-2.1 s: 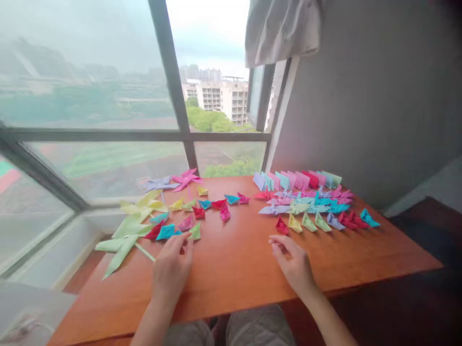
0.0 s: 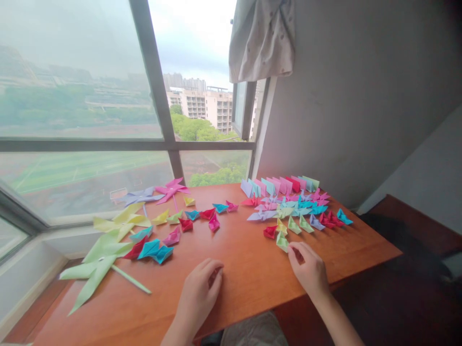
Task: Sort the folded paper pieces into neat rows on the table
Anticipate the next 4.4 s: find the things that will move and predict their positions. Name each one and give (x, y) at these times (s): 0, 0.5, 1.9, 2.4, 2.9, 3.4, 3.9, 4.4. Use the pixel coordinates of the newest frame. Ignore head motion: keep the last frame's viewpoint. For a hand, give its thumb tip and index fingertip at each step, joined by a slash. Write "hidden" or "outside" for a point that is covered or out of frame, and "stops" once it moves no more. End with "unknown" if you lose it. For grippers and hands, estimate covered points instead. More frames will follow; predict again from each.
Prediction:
right hand: (291, 249)/(288, 250) (289, 251)/(285, 251) (263, 236)/(267, 240) (279, 238)/(279, 239) (268, 251)/(265, 238) (267, 253)/(269, 239) (266, 251)/(270, 237) (285, 250)/(287, 248)

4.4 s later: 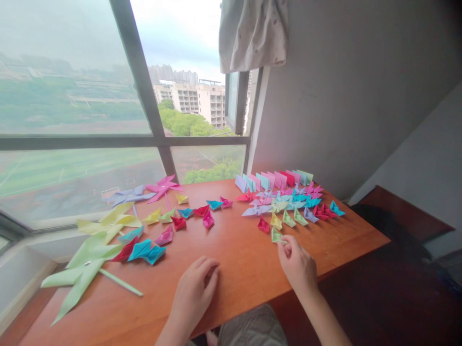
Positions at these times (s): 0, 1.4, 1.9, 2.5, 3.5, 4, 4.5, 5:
magenta paper boat: (208, 220) (208, 220) (208, 220) (209, 223) (220, 244) (225, 245) (246, 266) (298, 234)
left hand: (216, 271)/(221, 271) (216, 270)/(221, 270) (208, 247)/(211, 238) (207, 227)/(207, 233) (213, 258)/(218, 256) (217, 258)/(222, 258) (233, 270)/(242, 271) (210, 264)/(216, 261)
right hand: (280, 244)/(281, 242) (278, 238)/(276, 235) (264, 252)/(259, 247) (265, 252)/(259, 248) (265, 252)/(259, 249) (264, 252)/(257, 248) (257, 266)/(252, 266) (307, 245)/(304, 243)

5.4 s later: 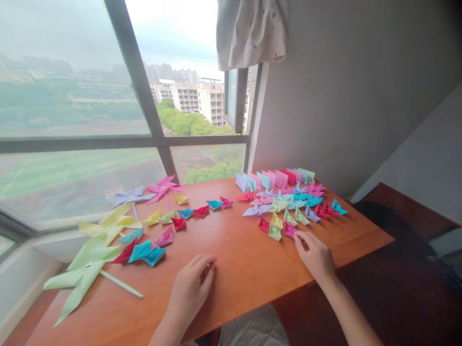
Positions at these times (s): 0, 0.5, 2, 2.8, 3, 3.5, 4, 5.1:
blue paper boat: (155, 256) (155, 256) (155, 256) (209, 271) (228, 274) (280, 242) (304, 230) (302, 229)
left hand: (211, 267)/(218, 264) (212, 267)/(218, 264) (138, 264)/(136, 256) (197, 273)/(200, 275) (216, 275)/(220, 278) (209, 272)/(214, 269) (209, 274)/(214, 273) (185, 255)/(188, 251)
right hand: (297, 238)/(294, 236) (294, 236)/(291, 233) (258, 260)/(252, 259) (249, 270)/(244, 268) (242, 282)/(239, 280) (296, 253)/(292, 252) (313, 236)/(313, 237) (261, 254)/(256, 252)

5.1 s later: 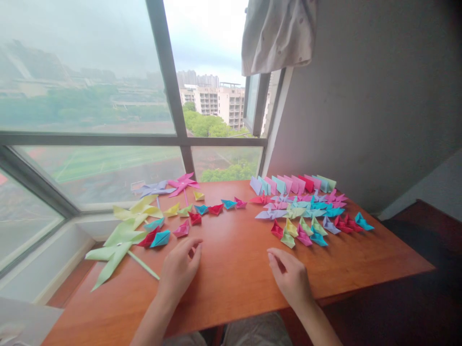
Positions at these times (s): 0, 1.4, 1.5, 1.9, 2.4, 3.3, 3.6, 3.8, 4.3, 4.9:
pink paper boat: (182, 230) (200, 239) (213, 248) (244, 269) (255, 255) (333, 239) stops
red paper boat: (195, 218) (195, 218) (195, 218) (195, 218) (195, 218) (195, 218) (195, 218) (195, 218) (195, 218) (213, 235)
left hand: (199, 246)/(202, 243) (188, 246)/(191, 245) (200, 253)/(204, 253) (230, 271)/(238, 272) (228, 270)/(236, 263) (228, 270)/(235, 266) (228, 270)/(235, 266) (228, 271)/(235, 267) (209, 239)/(212, 235) (199, 221)/(199, 225)
right hand: (272, 257)/(267, 255) (268, 260)/(262, 260) (268, 261)/(261, 259) (260, 268)/(255, 261) (271, 262)/(265, 262) (343, 245)/(342, 244) (340, 243)/(340, 242) (343, 242)/(343, 239) (269, 257)/(263, 255) (264, 259)/(256, 260)

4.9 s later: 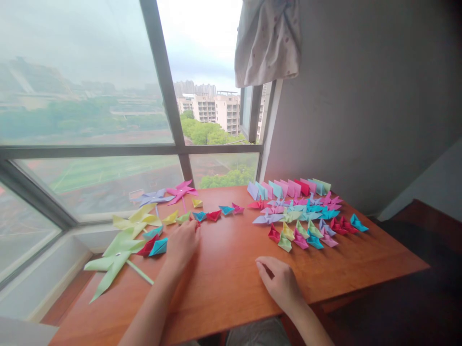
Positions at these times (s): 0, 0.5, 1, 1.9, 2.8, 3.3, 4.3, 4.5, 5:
red paper boat: (212, 241) (230, 258) (246, 265) (343, 239) stops
blue paper boat: (159, 247) (159, 247) (159, 247) (159, 247) (159, 247) (159, 247) (218, 246) (239, 259) (239, 260)
left hand: (198, 228)/(197, 232) (218, 258)/(224, 259) (231, 268)/(238, 262) (231, 269)/(239, 268) (231, 270)/(239, 269) (170, 246)/(170, 242) (212, 259)/(221, 254) (234, 275)/(245, 271) (232, 270)/(237, 264)
right hand: (261, 264)/(254, 265) (259, 266)/(254, 259) (259, 268)/(256, 270) (353, 245)/(353, 244) (300, 243)/(296, 240) (261, 256)/(255, 255) (259, 255)/(253, 255) (255, 258)/(249, 252) (251, 263)/(245, 252)

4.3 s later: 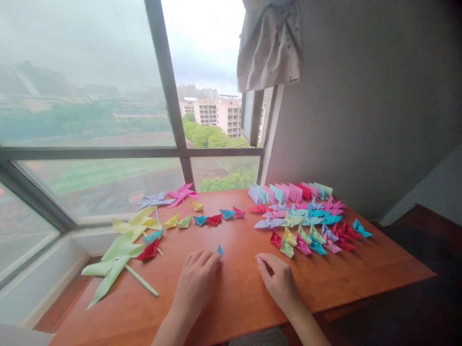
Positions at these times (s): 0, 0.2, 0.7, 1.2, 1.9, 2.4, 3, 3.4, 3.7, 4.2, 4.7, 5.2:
blue paper boat: (219, 251) (241, 265) (241, 266) (239, 266) (243, 270) (247, 259) (362, 242) (356, 242) (357, 242) (357, 242) (355, 241) (353, 240)
left hand: (213, 265)/(222, 259) (235, 282)/(247, 278) (234, 276)/(238, 270) (234, 281)/(241, 278) (233, 280)/(240, 281) (226, 271)/(233, 266) (226, 274)/(235, 270) stops
right hand: (261, 261)/(255, 261) (256, 264)/(251, 258) (253, 269)/(246, 257) (251, 282)/(244, 282) (253, 269)/(248, 262) (259, 265)/(254, 265) (373, 249)/(372, 250) (363, 248)/(363, 247) (368, 247)/(369, 244) (356, 251)/(354, 249) (362, 247)/(365, 247) (352, 244)/(354, 241)

